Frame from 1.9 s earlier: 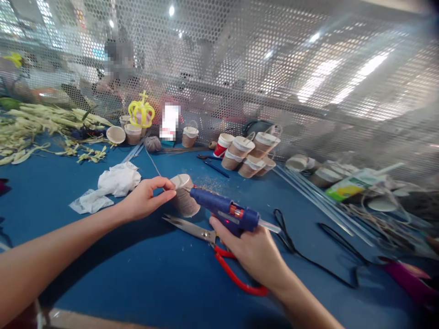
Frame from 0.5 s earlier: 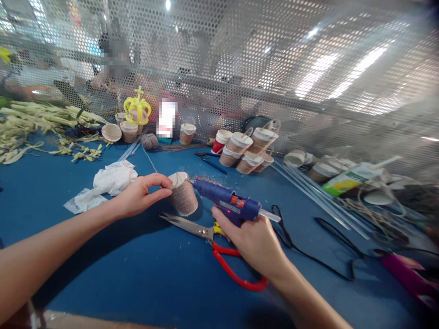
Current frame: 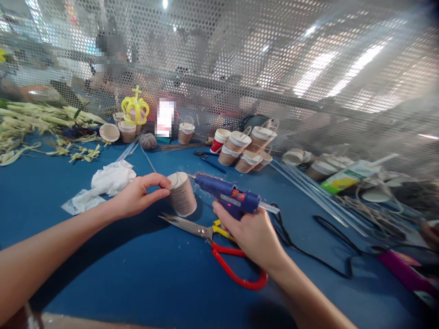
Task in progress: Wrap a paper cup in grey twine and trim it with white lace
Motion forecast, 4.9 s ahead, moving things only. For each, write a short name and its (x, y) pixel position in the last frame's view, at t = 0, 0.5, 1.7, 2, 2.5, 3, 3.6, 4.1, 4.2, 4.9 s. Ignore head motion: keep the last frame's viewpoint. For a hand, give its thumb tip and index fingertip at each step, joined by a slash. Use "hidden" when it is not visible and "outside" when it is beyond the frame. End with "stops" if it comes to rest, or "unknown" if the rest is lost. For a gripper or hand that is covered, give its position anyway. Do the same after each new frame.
blue hot glue gun: (229, 195) (230, 195) (230, 196) (227, 203) (222, 207) (230, 196) (225, 186) (222, 174) (217, 178) (216, 183)
left hand: (168, 191)/(169, 192) (168, 191)/(169, 192) (169, 191)/(169, 192) (168, 190)/(169, 193) (168, 191)/(169, 193) (168, 191)/(169, 192) (168, 192)/(169, 194) (167, 193)/(168, 195) (166, 194)/(168, 196) (166, 200)/(169, 206)
right hand: (218, 204)/(214, 210) (218, 202)/(216, 211) (218, 203)/(218, 216) (219, 217)/(211, 214) (212, 215)/(210, 222) (220, 204)/(215, 213) (212, 196)/(214, 205) (214, 177)/(217, 187) (210, 178)/(208, 188) (198, 166)/(184, 172)

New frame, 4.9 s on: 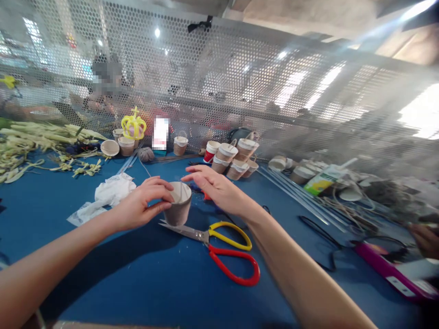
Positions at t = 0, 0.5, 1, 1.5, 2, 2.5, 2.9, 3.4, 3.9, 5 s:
twine-wrapped paper cup: (178, 205) (179, 226) (177, 231) (179, 231) (183, 238) (190, 243) (193, 240) (187, 231) (185, 225) (182, 208)
left hand: (168, 204)/(171, 209) (173, 208)/(174, 214) (178, 210)/(174, 215) (179, 210)/(175, 214) (177, 212)/(177, 216) (178, 210)/(181, 217) (179, 216)/(182, 216) (187, 222)/(181, 226) (185, 218)/(180, 222) (175, 201)/(172, 206)
right hand: (192, 176)/(181, 181) (184, 189)/(182, 209) (193, 199)/(202, 210) (201, 209)/(203, 216) (202, 212)/(205, 219) (208, 214)/(214, 217) (204, 216)/(205, 215) (196, 223)/(193, 214) (197, 214)/(195, 217) (210, 201)/(213, 200)

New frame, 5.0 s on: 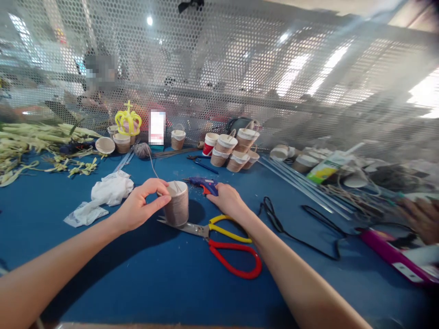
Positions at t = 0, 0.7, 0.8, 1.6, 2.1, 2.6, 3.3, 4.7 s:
twine-wrapped paper cup: (176, 204) (173, 197) stops
blue hot glue gun: (206, 185) (221, 176) (217, 182) (203, 202) (206, 201) (209, 201) (214, 197) (215, 194)
left hand: (168, 197)/(166, 202) (162, 190)/(161, 195) stops
right hand: (208, 194)/(211, 194) (209, 187)/(205, 191) (206, 195)/(201, 198) (194, 208)/(192, 212) (195, 208)/(195, 212) (199, 214)/(196, 211) (206, 214)/(201, 208) (206, 208)/(200, 208)

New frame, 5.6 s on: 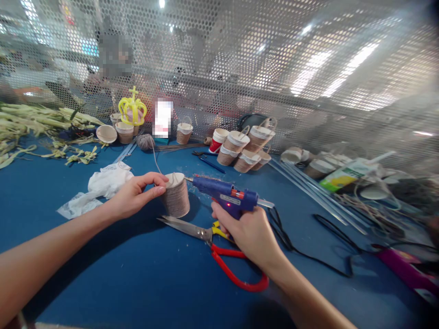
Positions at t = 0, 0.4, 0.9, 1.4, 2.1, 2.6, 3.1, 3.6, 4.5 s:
twine-wrapped paper cup: (176, 195) (176, 195) (171, 198) (173, 212) (170, 235) (174, 243) (177, 265) (182, 268) (184, 247)
blue hot glue gun: (227, 195) (225, 189) (220, 174) (221, 187) stops
left hand: (164, 188)/(163, 192) (164, 188)/(163, 193) (161, 191)/(160, 195) (167, 204)/(165, 212) (172, 207)/(167, 211) (171, 209)/(167, 213) (168, 213)/(167, 225) (172, 212)/(172, 225) (186, 230)/(177, 238)
right hand: (214, 202)/(215, 214) (212, 198)/(215, 211) (216, 180)/(216, 190) (209, 172)/(202, 176) (199, 203)/(205, 217) (207, 213)/(209, 220) (209, 221)/(215, 232) (213, 231)/(221, 228) (194, 239)/(189, 227)

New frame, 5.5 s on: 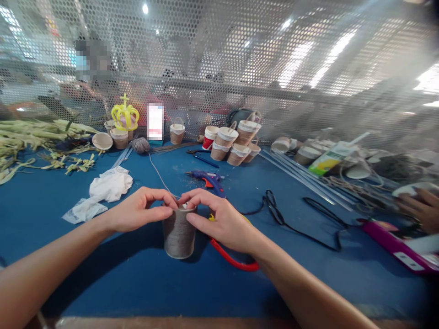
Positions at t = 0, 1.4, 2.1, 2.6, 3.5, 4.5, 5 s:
twine-wrapped paper cup: (179, 230) (171, 193) stops
blue hot glue gun: (207, 179) (221, 178) (214, 197) (213, 195) stops
left hand: (173, 210)/(174, 216) (162, 188)/(162, 190) (164, 190)/(166, 188) (164, 192)/(169, 183) stops
right hand: (189, 214)/(190, 215) (211, 194)/(217, 199) (205, 206)/(203, 214) (205, 204)/(203, 212) (205, 203)/(206, 211) stops

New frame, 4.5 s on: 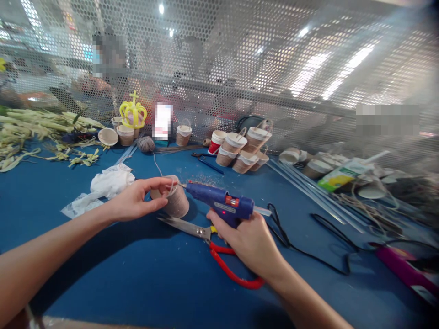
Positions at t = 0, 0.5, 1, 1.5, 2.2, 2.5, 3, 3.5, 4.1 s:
twine-wrapped paper cup: (174, 196) (173, 197) (174, 197) (171, 198) (169, 203) (167, 219) (170, 248) (163, 256) (165, 246)
blue hot glue gun: (222, 201) (222, 203) (226, 189) (215, 180) (210, 193) stops
left hand: (167, 199)/(176, 184) (167, 199)/(175, 188) (166, 197)/(173, 185) (162, 197)/(170, 181) (160, 193)/(172, 182) (162, 198)/(175, 183) (163, 211)/(181, 188) (161, 216)/(182, 189) (162, 210)/(182, 188)
right hand: (211, 211)/(217, 222) (212, 213)/(214, 224) (212, 201)/(218, 206) (213, 182)/(217, 193) (167, 153)/(176, 183) (178, 184)/(180, 193) (190, 193)/(176, 203) (194, 202)/(194, 213) (200, 215)/(206, 229)

